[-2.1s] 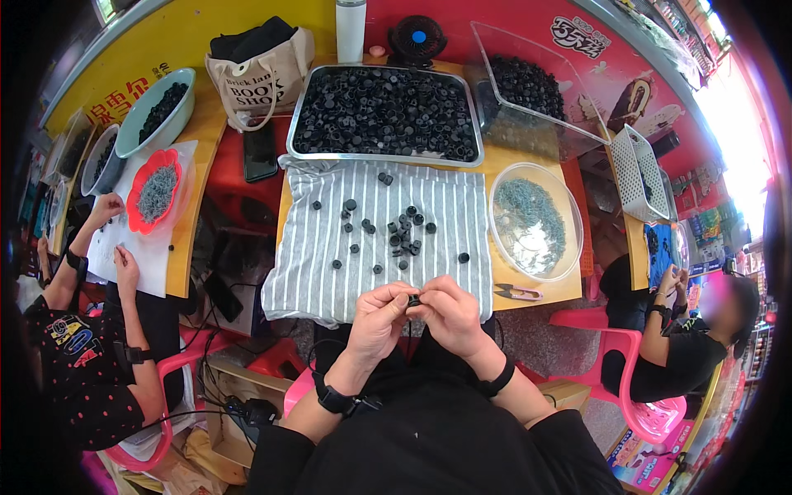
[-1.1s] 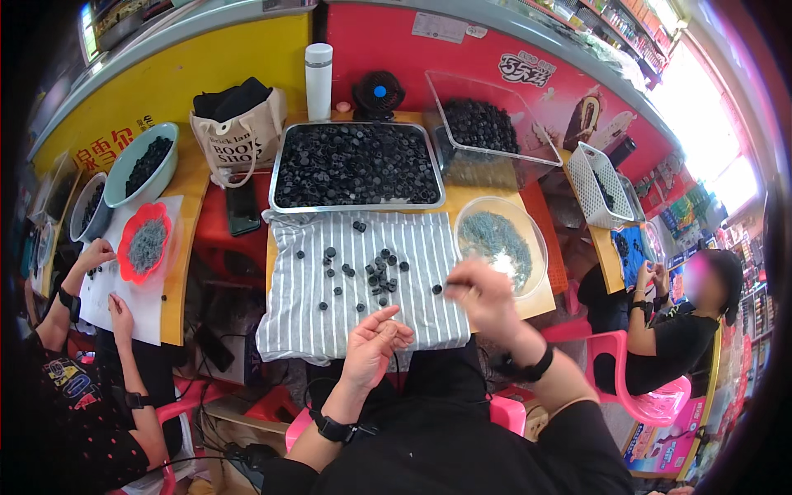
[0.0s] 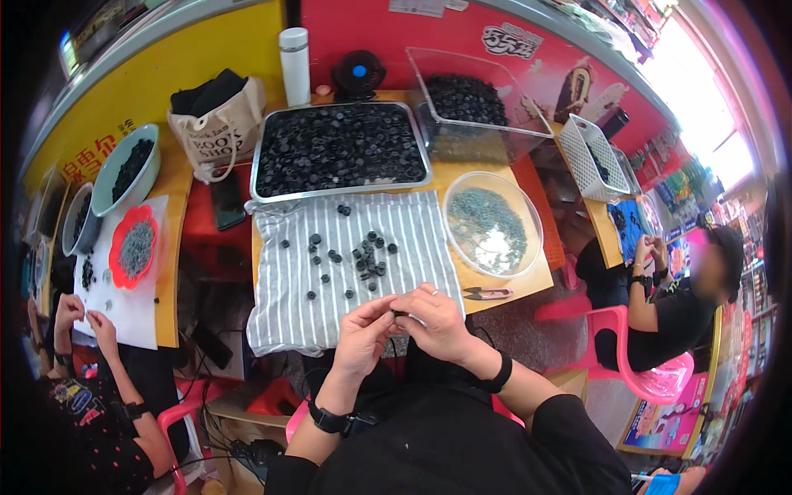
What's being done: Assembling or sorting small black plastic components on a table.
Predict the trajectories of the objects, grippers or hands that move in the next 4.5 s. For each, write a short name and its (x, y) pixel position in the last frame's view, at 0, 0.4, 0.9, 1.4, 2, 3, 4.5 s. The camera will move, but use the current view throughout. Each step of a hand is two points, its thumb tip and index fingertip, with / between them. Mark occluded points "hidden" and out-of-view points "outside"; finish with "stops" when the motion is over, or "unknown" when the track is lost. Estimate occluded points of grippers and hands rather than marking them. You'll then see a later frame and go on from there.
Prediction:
black plastic cap: (400, 314) (394, 310) (395, 312) hidden hidden hidden (396, 296)
left hand: (389, 313)/(395, 296) (384, 313)/(391, 299) (385, 315)/(393, 301) (398, 301)/(398, 288) (397, 276)/(396, 265) (424, 308)/(425, 297) (398, 317)/(394, 296)
right hand: (402, 319)/(396, 306) (495, 240)/(493, 238) (486, 256)/(485, 255) (485, 254)/(487, 254) (493, 250)/(490, 246) (439, 299)/(444, 300) (440, 308)/(432, 299)

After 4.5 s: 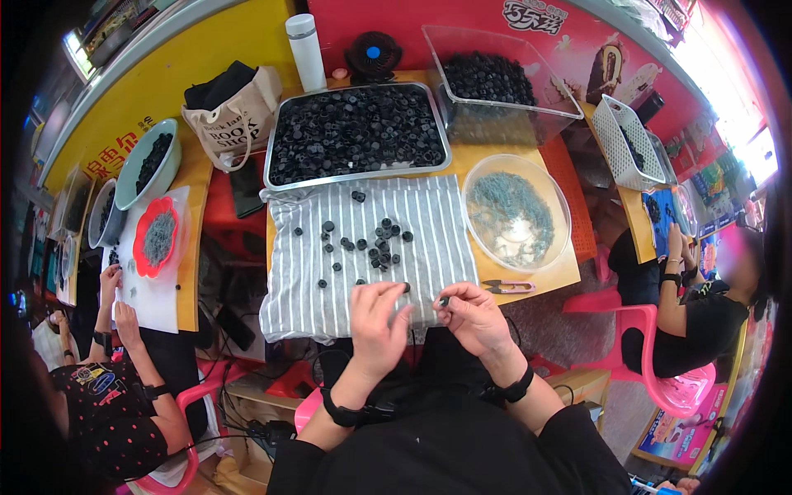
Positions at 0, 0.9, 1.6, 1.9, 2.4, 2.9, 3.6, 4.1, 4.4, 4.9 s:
black plastic cap: (406, 287) (409, 301) (412, 302) (412, 303) (414, 306) (412, 306) (416, 313) (415, 312) (412, 307) (417, 301)
small black plastic insert: (444, 301) (425, 306) (419, 307) (419, 306) hidden hidden hidden hidden hidden hidden
left hand: (408, 309)/(405, 288) (396, 299)/(408, 291) (399, 301)/(410, 291) (402, 302)/(411, 292) (401, 307)/(411, 295) (403, 308)/(412, 296) (407, 316)/(416, 306) (407, 314)/(416, 305) (403, 308)/(414, 302) (404, 301)/(410, 285)
right hand: (454, 302)/(446, 291) (424, 312)/(429, 304) (418, 311)/(422, 302) (418, 313)/(425, 304) (415, 314)/(423, 311) (412, 316)/(422, 312) (409, 324)/(425, 320) (409, 322)/(430, 316) (410, 315)/(431, 314) (414, 311)/(418, 290)

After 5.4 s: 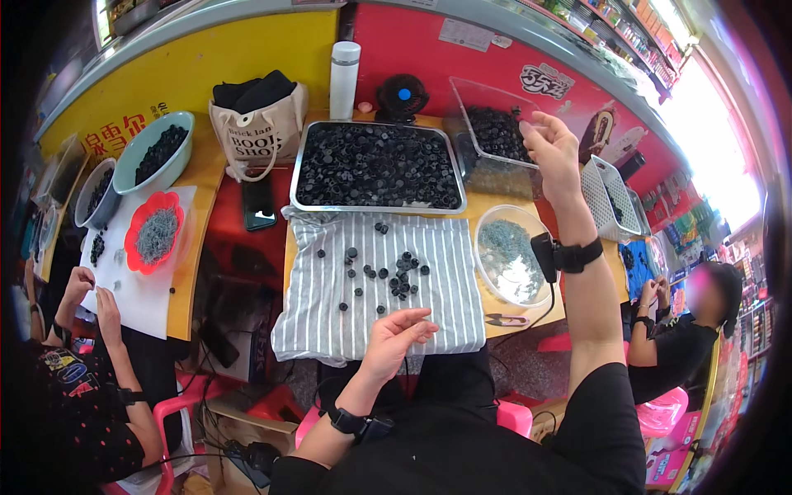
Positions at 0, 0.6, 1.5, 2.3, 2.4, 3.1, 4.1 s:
black plastic cap: (423, 270) (424, 280) (438, 310) stops
left hand: (421, 326)/(428, 313) (419, 325)/(426, 313) (411, 325)/(418, 313) (405, 298)/(407, 289) (406, 298)/(408, 289) (434, 334)/(439, 299) (431, 340)/(441, 306)
right hand: (521, 132)/(525, 121) (433, 285)/(421, 271) (499, 287)/(504, 284) (508, 276)/(508, 275) (511, 274)/(510, 273) (447, 325)/(449, 321) (448, 331)/(447, 325)

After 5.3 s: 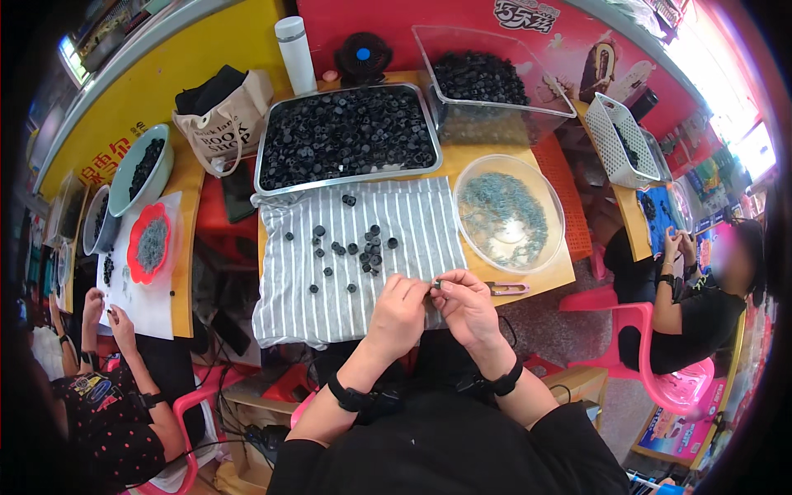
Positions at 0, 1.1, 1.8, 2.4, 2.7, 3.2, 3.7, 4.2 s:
black plastic cap: hidden (418, 309) (417, 311) (417, 315) (415, 317) stops
small black plastic insert: (436, 286) (428, 312) hidden hidden hidden hidden hidden hidden
left hand: (422, 302)/(432, 285) (404, 312)/(414, 295) (405, 313)/(414, 298) (404, 318)/(413, 306) (404, 318)/(413, 306) (405, 325)/(415, 314) (405, 329)/(414, 318) (401, 323)/(411, 312)
right hand: (447, 285)/(445, 277) (427, 316)/(434, 310) (420, 318)/(426, 313) (419, 325)/(427, 324) (420, 330)/(424, 325) (421, 334)/(425, 332) (409, 335)/(426, 331) (413, 325)/(430, 324)

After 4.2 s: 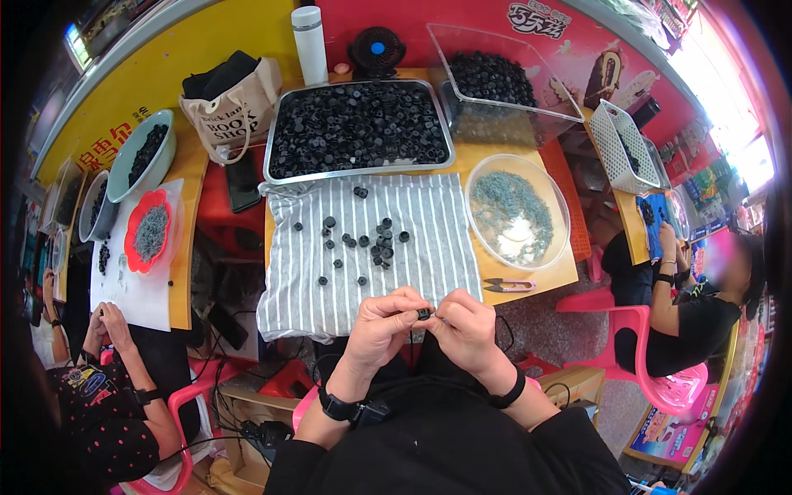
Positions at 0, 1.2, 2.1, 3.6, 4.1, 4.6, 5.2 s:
black plastic cap: (403, 236) (403, 236) (427, 274) stops
small black plastic insert: hidden hidden hidden hidden (418, 290) (428, 293) (439, 297)
left hand: (412, 317)/(423, 306) (406, 296)/(413, 279) (408, 298)/(416, 285) (395, 287)/(408, 276) (396, 286)/(406, 279) (400, 285)/(399, 274) (395, 285)/(396, 276)
right hand: (423, 319)/(441, 318) (505, 167)/(505, 159) (427, 279)/(436, 271) (407, 300)/(402, 287) (429, 296)/(429, 291) (441, 293)/(438, 290) (507, 242)/(509, 234)

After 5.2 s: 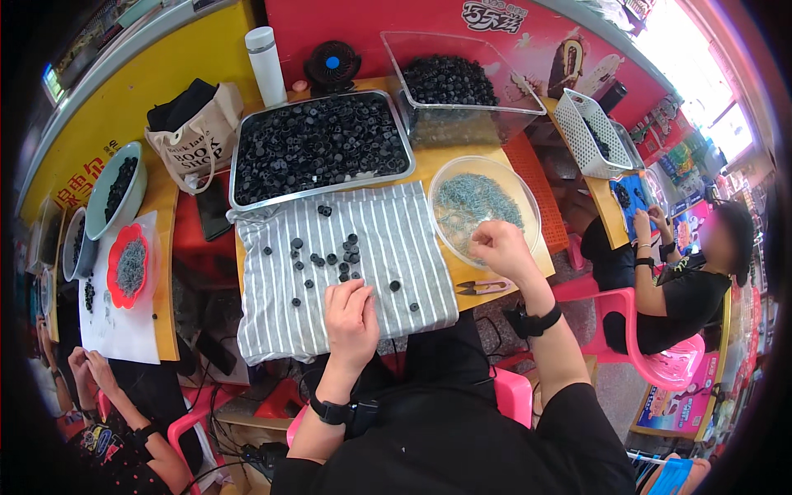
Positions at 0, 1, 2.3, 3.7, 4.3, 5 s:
left hand: (369, 299)/(369, 290) (392, 308)/(392, 302) (413, 315)/(408, 304) stops
right hand: (479, 243)/(480, 235) (438, 298)/(436, 294) (432, 307)/(429, 305) (428, 305)/(420, 302) (426, 310)/(420, 306) (428, 313)/(417, 304)

